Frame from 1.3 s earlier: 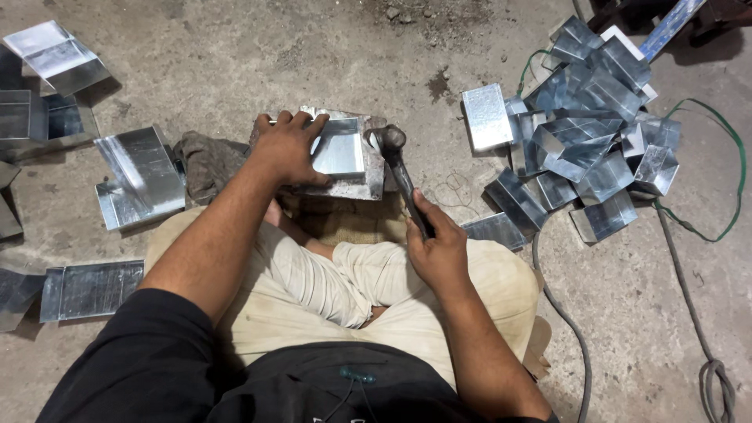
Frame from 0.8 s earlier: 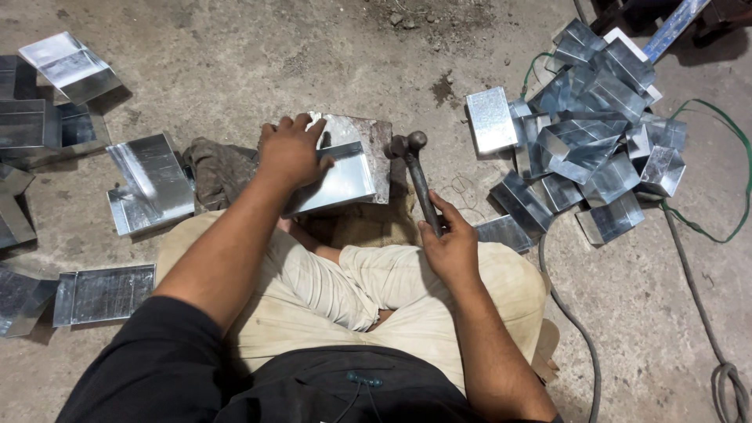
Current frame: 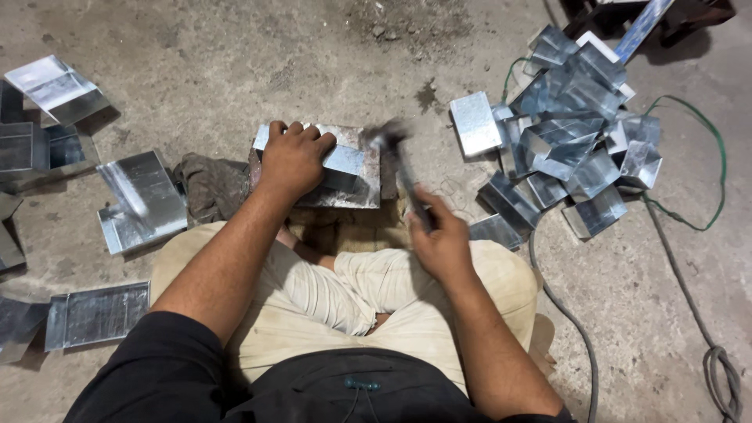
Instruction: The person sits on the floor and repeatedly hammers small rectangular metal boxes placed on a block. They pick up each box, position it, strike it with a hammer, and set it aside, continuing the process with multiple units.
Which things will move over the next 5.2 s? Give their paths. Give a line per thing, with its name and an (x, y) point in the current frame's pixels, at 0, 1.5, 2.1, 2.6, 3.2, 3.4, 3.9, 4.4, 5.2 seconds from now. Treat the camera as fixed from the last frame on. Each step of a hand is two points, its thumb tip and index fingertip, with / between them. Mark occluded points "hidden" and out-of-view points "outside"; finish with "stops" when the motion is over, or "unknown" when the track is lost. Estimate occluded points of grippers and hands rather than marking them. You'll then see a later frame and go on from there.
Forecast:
ball-peen hammer: (399, 167) (418, 125) (432, 182) (389, 147) (435, 159) (384, 181) (663, 194) (401, 171) (587, 167)
rectangular sheet-metal box: (313, 157) (337, 165) (320, 161) (322, 174) (316, 160) (316, 159) (296, 192) (301, 186) (335, 143)
left hand: (316, 152)/(326, 145) (314, 152)/(327, 129) (321, 156)/(315, 132) (322, 209)/(323, 138) (315, 198)/(312, 130) (314, 198)/(313, 128) (305, 181)/(288, 150) (311, 181)/(292, 146) (332, 194)/(309, 116)
right hand: (408, 215)/(416, 185) (422, 191)/(436, 157) (419, 209)/(433, 184) (397, 174)/(400, 150) (421, 187)/(436, 177) (392, 207)/(395, 177) (526, 190)/(568, 173) (398, 203)/(405, 181) (521, 207)/(541, 198)

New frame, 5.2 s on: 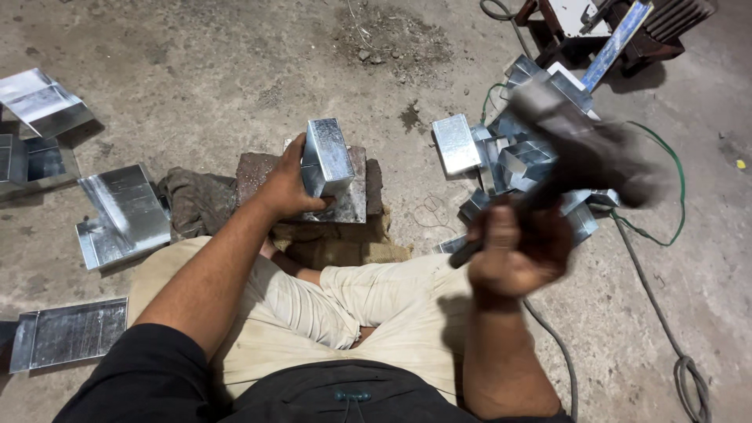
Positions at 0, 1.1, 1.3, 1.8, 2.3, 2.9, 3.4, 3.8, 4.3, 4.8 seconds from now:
ball-peen hammer: (558, 176) (384, 191) (378, 196) (392, 176) (409, 188) (453, 157) (492, 117) (398, 124) (377, 182) (405, 188)
rectangular sheet-metal box: (327, 157) (308, 183) (308, 185) (305, 192) (292, 195) (298, 171) (338, 181) (327, 187) (297, 176) (319, 180)
left hand: (323, 206)/(302, 131) (308, 218)/(313, 152) (306, 219)/(315, 152) (319, 217)/(311, 158) (275, 187)/(267, 138) (302, 166)/(308, 160) (304, 186)/(306, 148) (296, 188)/(311, 159) (302, 172)/(315, 164) (297, 176)/(310, 152)
right hand: (502, 212)/(520, 204) (387, 217)/(391, 194) (385, 220)/(389, 198) (387, 202)/(395, 178) (401, 205)/(413, 185) (439, 193)/(451, 184) (452, 155)/(474, 145) (400, 170)/(425, 121) (387, 208)/(386, 181) (399, 206)/(411, 178)

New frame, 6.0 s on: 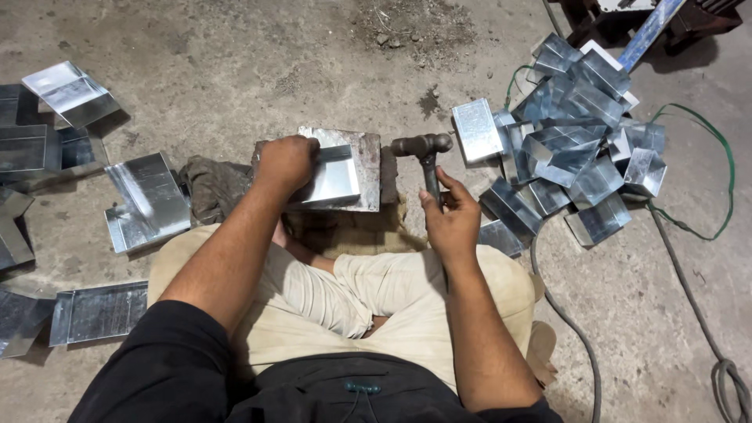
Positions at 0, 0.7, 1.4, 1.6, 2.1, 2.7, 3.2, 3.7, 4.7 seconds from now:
ball-peen hammer: (429, 173) (388, 179) (499, 152) (589, 171) (412, 186) (438, 171) (377, 90) (334, 103) (418, 178)
rectangular sheet-metal box: (315, 176) (308, 164) (312, 193) (306, 191) (314, 185) (344, 156) (353, 160) (347, 161) (327, 179)
left hand: (318, 164)/(313, 156) (329, 162)/(309, 131) (320, 186)/(297, 144) (313, 182)/(292, 145) (322, 203)/(302, 131) (316, 158)/(310, 136) (329, 164)/(320, 139) (330, 165)/(320, 143) (320, 160)/(335, 147)
right hand: (421, 192)/(435, 166) (389, 201)/(393, 177) (484, 186)/(493, 181) (536, 200)/(558, 193) (411, 209)/(419, 186) (432, 197)/(450, 168) (368, 121)/(370, 103) (343, 136)/(344, 107) (416, 195)/(425, 175)

